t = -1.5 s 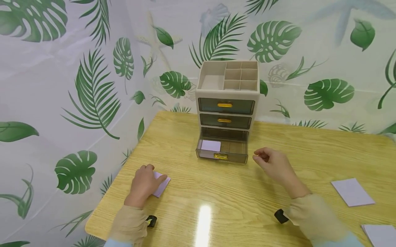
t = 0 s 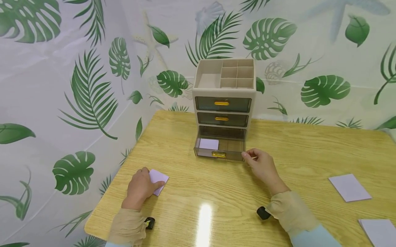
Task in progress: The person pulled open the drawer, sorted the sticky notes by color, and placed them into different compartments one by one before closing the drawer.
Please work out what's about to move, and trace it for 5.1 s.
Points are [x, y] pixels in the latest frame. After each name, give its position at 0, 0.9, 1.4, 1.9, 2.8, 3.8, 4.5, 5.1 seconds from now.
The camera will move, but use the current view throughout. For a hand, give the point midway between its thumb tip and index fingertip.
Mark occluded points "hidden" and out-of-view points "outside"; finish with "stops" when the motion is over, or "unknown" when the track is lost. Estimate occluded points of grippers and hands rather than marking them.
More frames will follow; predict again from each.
lilac sticky note pad: [155, 182] [161, 171] [174, 158] [195, 150] [220, 135] [232, 143] stops
left hand: [166, 175] [170, 158] [181, 147] [198, 139] [218, 127] [231, 133] [231, 135] [231, 137]

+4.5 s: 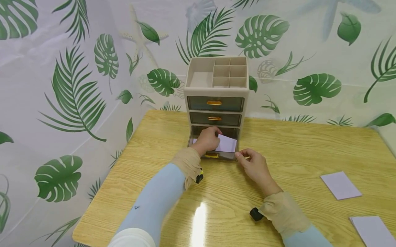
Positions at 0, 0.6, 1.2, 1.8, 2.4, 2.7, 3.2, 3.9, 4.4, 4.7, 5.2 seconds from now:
left hand: [224, 135] [225, 136] [222, 139] [221, 140] [219, 136] [199, 139] [195, 146] stops
right hand: [239, 152] [239, 151] [240, 152] [239, 151] [240, 152] [240, 152] [241, 153] [242, 153] [277, 157] [307, 164] [312, 173]

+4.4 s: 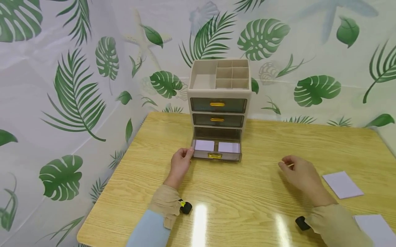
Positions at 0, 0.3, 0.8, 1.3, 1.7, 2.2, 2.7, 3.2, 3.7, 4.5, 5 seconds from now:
lilac sticky note pad: [343, 185] [343, 185] [340, 183] [318, 177] [294, 173] [274, 172] [264, 172] [258, 173] stops
right hand: [279, 157] [308, 164] [314, 173] [297, 171] [278, 170] [261, 170] [253, 171] [249, 171] [257, 163] [263, 170] [263, 170]

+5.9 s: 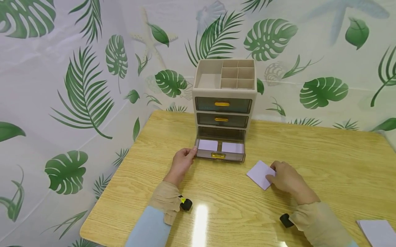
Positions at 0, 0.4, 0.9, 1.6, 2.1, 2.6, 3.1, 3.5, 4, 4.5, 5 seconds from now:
lilac sticky note pad: [262, 175] [261, 175] [264, 162] [243, 137] [222, 139] [213, 141] [209, 143] stops
right hand: [269, 169] [270, 167] [270, 154] [254, 132] [231, 132] [224, 134] [219, 136] [218, 137] [219, 138] stops

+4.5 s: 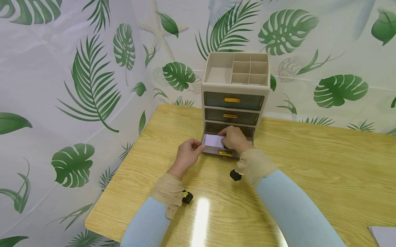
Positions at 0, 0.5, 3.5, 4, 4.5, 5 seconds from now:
lilac sticky note pad: [385, 237] [385, 237] hidden hidden [365, 228] [330, 215]

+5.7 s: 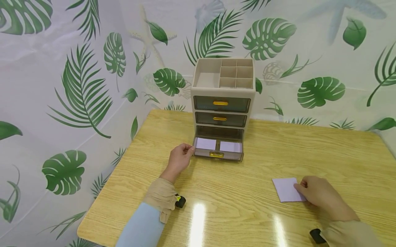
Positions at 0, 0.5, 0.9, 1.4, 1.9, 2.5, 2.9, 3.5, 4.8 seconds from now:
lilac sticky note pad: [288, 189] [283, 186] [283, 186] [281, 186] [280, 185] [280, 185] [280, 185] [275, 167] [234, 138]
right hand: [296, 183] [291, 180] [285, 178] [283, 178] [283, 176] [284, 175] [283, 173] [279, 154] [239, 126]

